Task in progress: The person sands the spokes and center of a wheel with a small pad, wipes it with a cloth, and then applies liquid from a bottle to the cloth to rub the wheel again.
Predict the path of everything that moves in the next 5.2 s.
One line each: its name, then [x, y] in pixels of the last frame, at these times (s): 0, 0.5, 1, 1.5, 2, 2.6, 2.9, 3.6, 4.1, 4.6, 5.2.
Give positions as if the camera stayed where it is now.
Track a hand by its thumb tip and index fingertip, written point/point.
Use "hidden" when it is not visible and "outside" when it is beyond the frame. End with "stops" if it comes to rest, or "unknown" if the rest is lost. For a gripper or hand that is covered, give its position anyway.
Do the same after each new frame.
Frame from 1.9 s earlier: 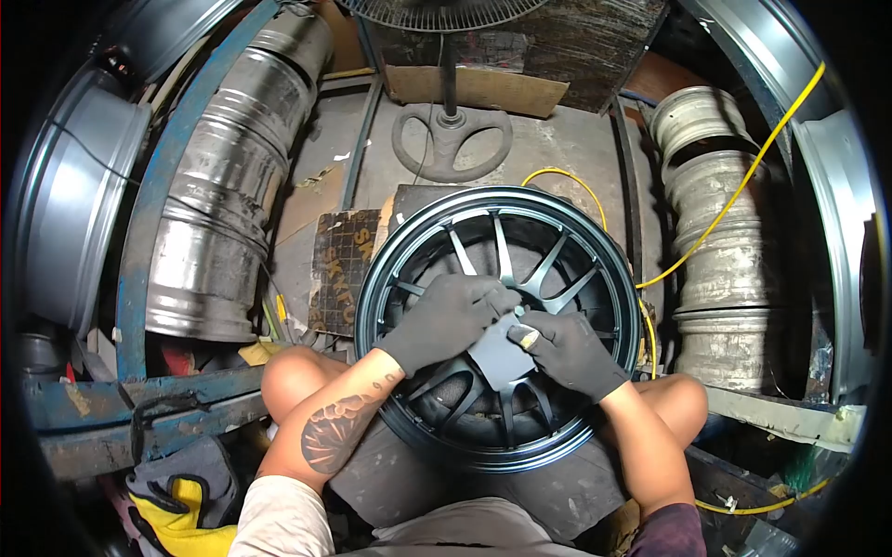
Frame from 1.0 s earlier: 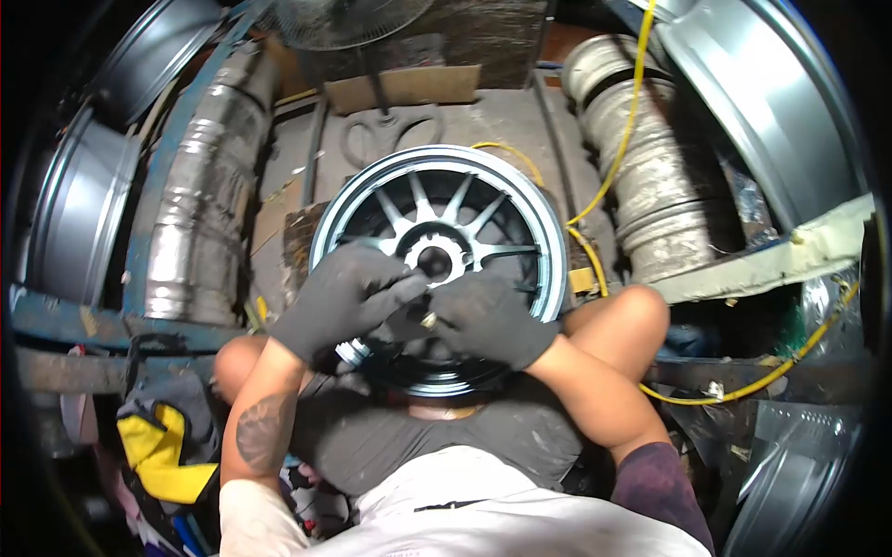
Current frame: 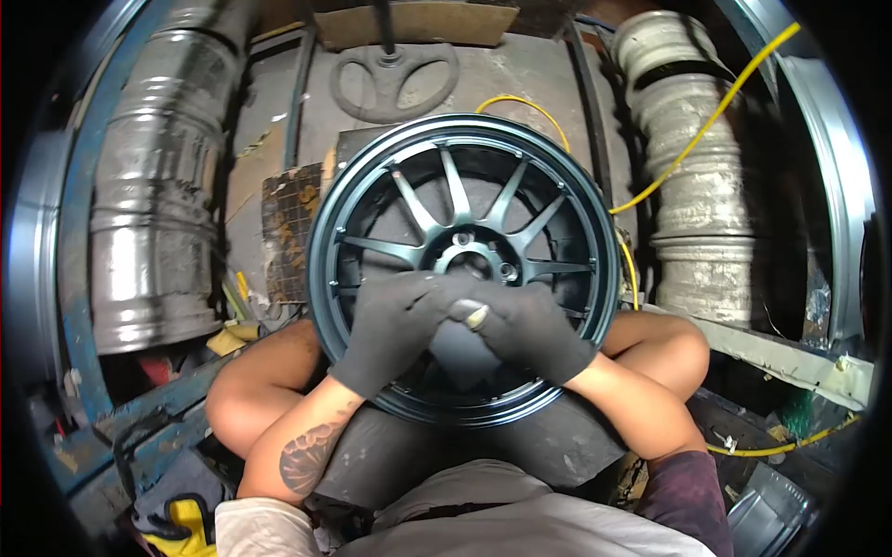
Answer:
gray folded sandpaper sheets: [464, 350] [488, 358] [462, 340] [464, 337] [446, 297] [462, 302] [463, 319] [465, 351] [461, 343] [438, 353] [449, 346]
left hand: [448, 295]/[456, 288] [475, 321]/[484, 322] [444, 293]/[455, 297] [453, 299]/[453, 296] [472, 305]/[433, 243] [484, 326]/[460, 225] [477, 319]/[459, 248] [464, 303]/[463, 308] [455, 296]/[455, 287] [438, 305]/[440, 293] [445, 289]/[445, 288]
right hand: [459, 318]/[458, 305] [488, 344]/[486, 331] [467, 327]/[478, 310] [463, 314]/[479, 308] [455, 341]/[463, 319] [474, 309]/[455, 275] [481, 301]/[478, 284] [479, 302]/[470, 293] [470, 288]/[465, 279] [451, 298]/[449, 285] [461, 291]/[455, 283]

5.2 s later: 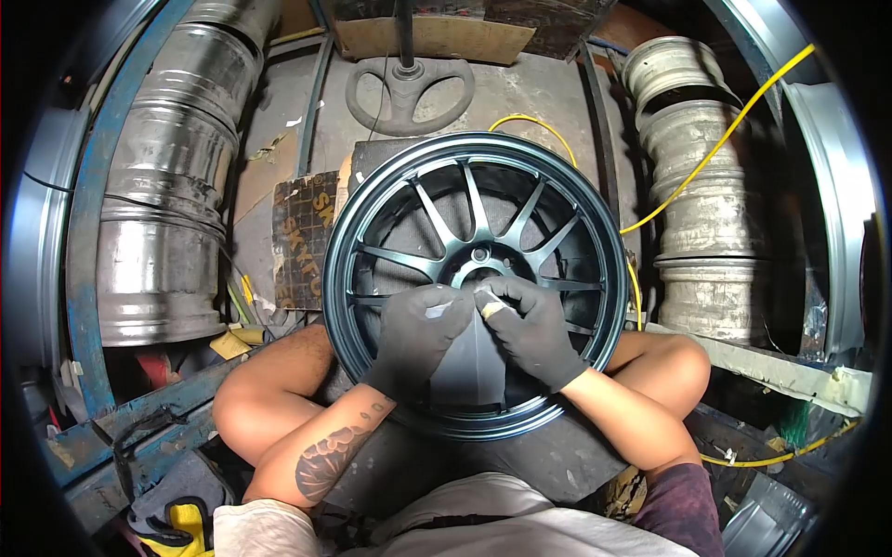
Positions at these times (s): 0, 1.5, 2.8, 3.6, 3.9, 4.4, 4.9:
gray folded sandpaper sheets: [468, 358] [493, 346] [484, 341] [489, 342] [520, 285] [499, 318] [493, 316]
left hand: [468, 302]/[466, 301] [470, 272]/[465, 267] [495, 355]/[507, 334] [497, 332]/[517, 329] [490, 311]/[487, 290] [492, 320]/[485, 309] [484, 315]/[477, 296]
right hand: [483, 305]/[476, 297] [489, 326]/[489, 324] [488, 303]/[488, 284] [512, 298]/[511, 289] [553, 250]/[544, 261] [532, 282]/[522, 272] [508, 301]/[505, 290]

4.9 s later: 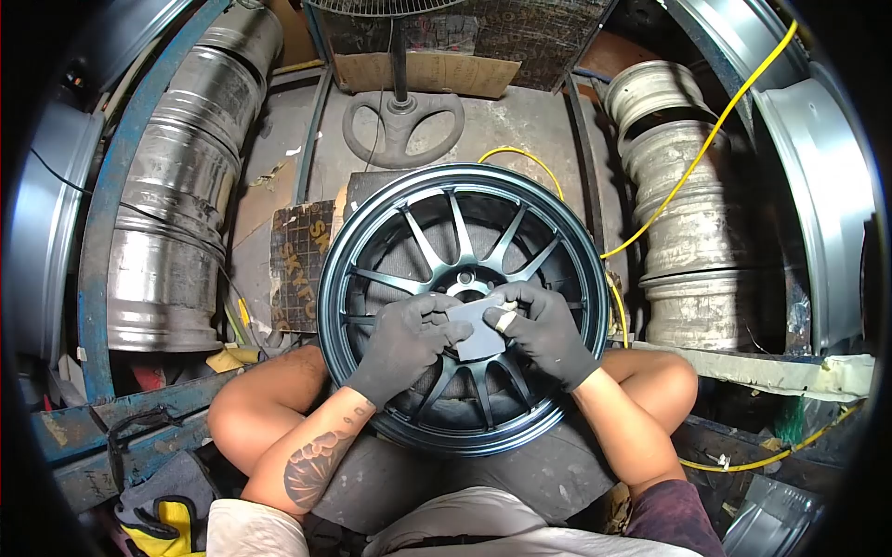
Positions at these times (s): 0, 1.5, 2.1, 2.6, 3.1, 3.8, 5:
gray folded sandpaper sheets: [475, 330] [452, 321] [475, 343] [477, 360] [446, 330] [462, 384] [456, 364]
left hand: [467, 329]/[461, 313] [469, 337]/[427, 257] [489, 367]/[453, 271] [470, 330]/[464, 343] [440, 299]/[444, 296] [479, 382]/[488, 351] [425, 307]/[478, 324]
right hand: [488, 316]/[486, 307] [481, 355]/[475, 319] [501, 355]/[494, 331] [489, 341]/[476, 326] [455, 293]/[450, 286] [455, 371]/[454, 353] [467, 402]/[459, 334]

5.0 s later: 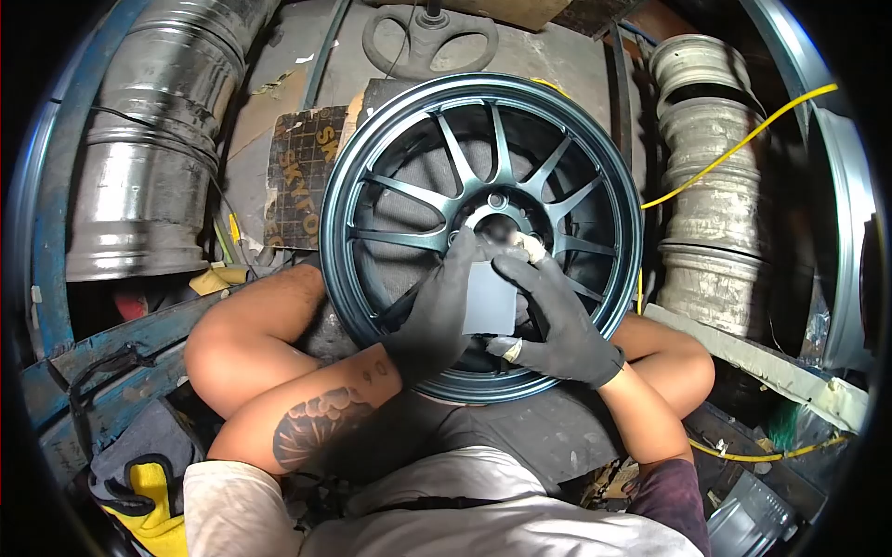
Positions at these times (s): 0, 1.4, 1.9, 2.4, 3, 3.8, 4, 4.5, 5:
gray folded sandpaper sheets: [489, 298] [495, 330] [506, 326] [505, 322] [503, 333] hidden hidden hidden hidden
small gray sandpaper piece: hidden hidden [557, 323] [560, 313] [556, 340] [523, 388] hidden hidden hidden
left hand: [462, 225]/[516, 254] [504, 279]/[521, 298] [532, 347]/[525, 333] [532, 334]/[520, 323] [518, 343]/[518, 324] [411, 359]/[421, 354] [401, 348]/[416, 339] [388, 357]/[415, 325] [387, 352]/[410, 324]
right hand: [495, 345]/[500, 262] [541, 323]/[551, 311] [567, 318]/[568, 303] [558, 313]/[553, 300] [560, 344]/[561, 330] [536, 406]/[522, 381] [516, 406]/[509, 385] [483, 408]/[483, 390] [520, 400]/[521, 383]

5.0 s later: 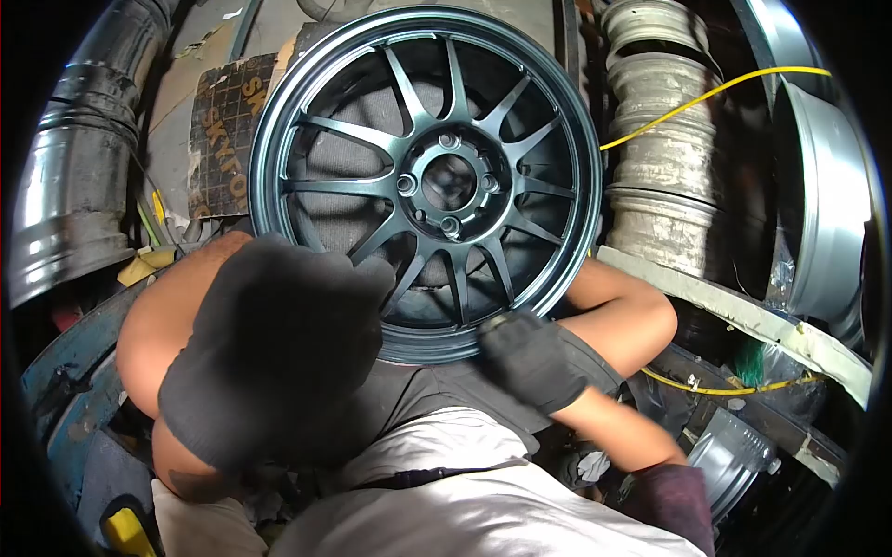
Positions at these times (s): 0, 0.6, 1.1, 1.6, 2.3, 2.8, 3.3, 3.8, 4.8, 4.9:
gray folded sandpaper sheets: hidden hidden hidden [361, 216] [394, 201] hidden hidden hidden hidden hidden
small gray sandpaper piece: hidden hidden [540, 295] [587, 182] [563, 287] [503, 318] hidden hidden hidden hidden
left hand: [347, 319]/[375, 280] [359, 341]/[381, 308] [357, 196]/[344, 192] [365, 167]/[382, 156] [391, 154]/[411, 141] [421, 232]/[439, 203] [390, 255]/[415, 221] [375, 252]/[395, 217] [391, 282]/[401, 260] [389, 284]/[399, 261]
right hand: [490, 353]/[490, 335] [499, 357]/[498, 325] [552, 325]/[541, 306] [605, 178]/[588, 172] [581, 283]/[563, 282] [515, 336]/[507, 305] [454, 366]/[454, 335] [459, 361]/[457, 345] [484, 349]/[484, 336] [486, 349]/[480, 335]

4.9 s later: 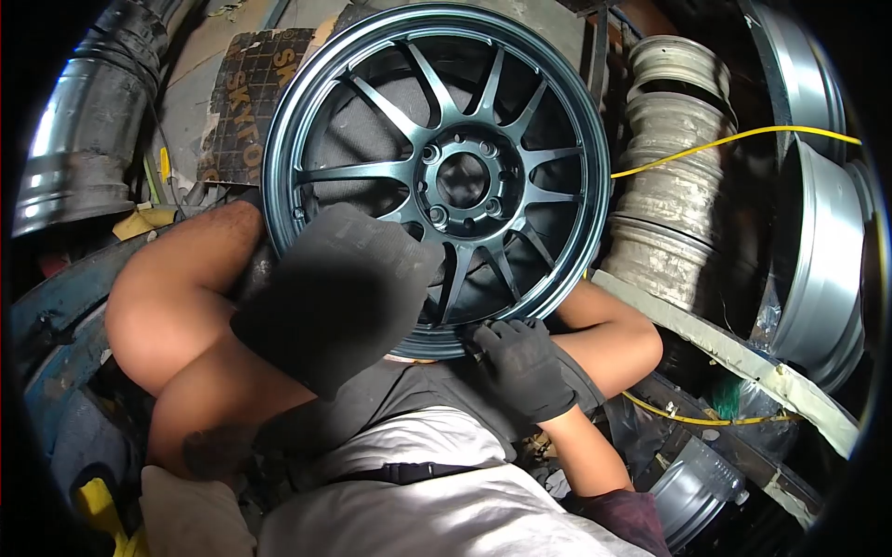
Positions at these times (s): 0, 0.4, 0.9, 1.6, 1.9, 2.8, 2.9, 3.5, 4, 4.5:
gray folded sandpaper sheets: hidden hidden hidden hidden hidden [338, 200] [350, 198] [475, 252] [459, 246] hidden
small gray sandpaper piece: hidden hidden hidden hidden hidden [484, 294] [482, 297] [488, 310] [497, 338] [497, 333]
left hand: [411, 275]/[424, 255] [403, 285]/[413, 270] [404, 277]/[427, 251] [382, 243]/[383, 229] [379, 182]/[355, 183] [352, 154]/[344, 164] [360, 145]/[357, 155] [506, 266]/[490, 261] [470, 261]/[473, 230] [449, 251]/[462, 215]
right hand: [483, 353]/[479, 339] [465, 363]/[462, 334] [406, 363]/[410, 343] [486, 351]/[494, 340] [447, 366]/[452, 357] [498, 273]/[480, 279] [498, 277]/[479, 284] [492, 284]/[489, 286] [513, 357]/[516, 339] [496, 350]/[496, 323]

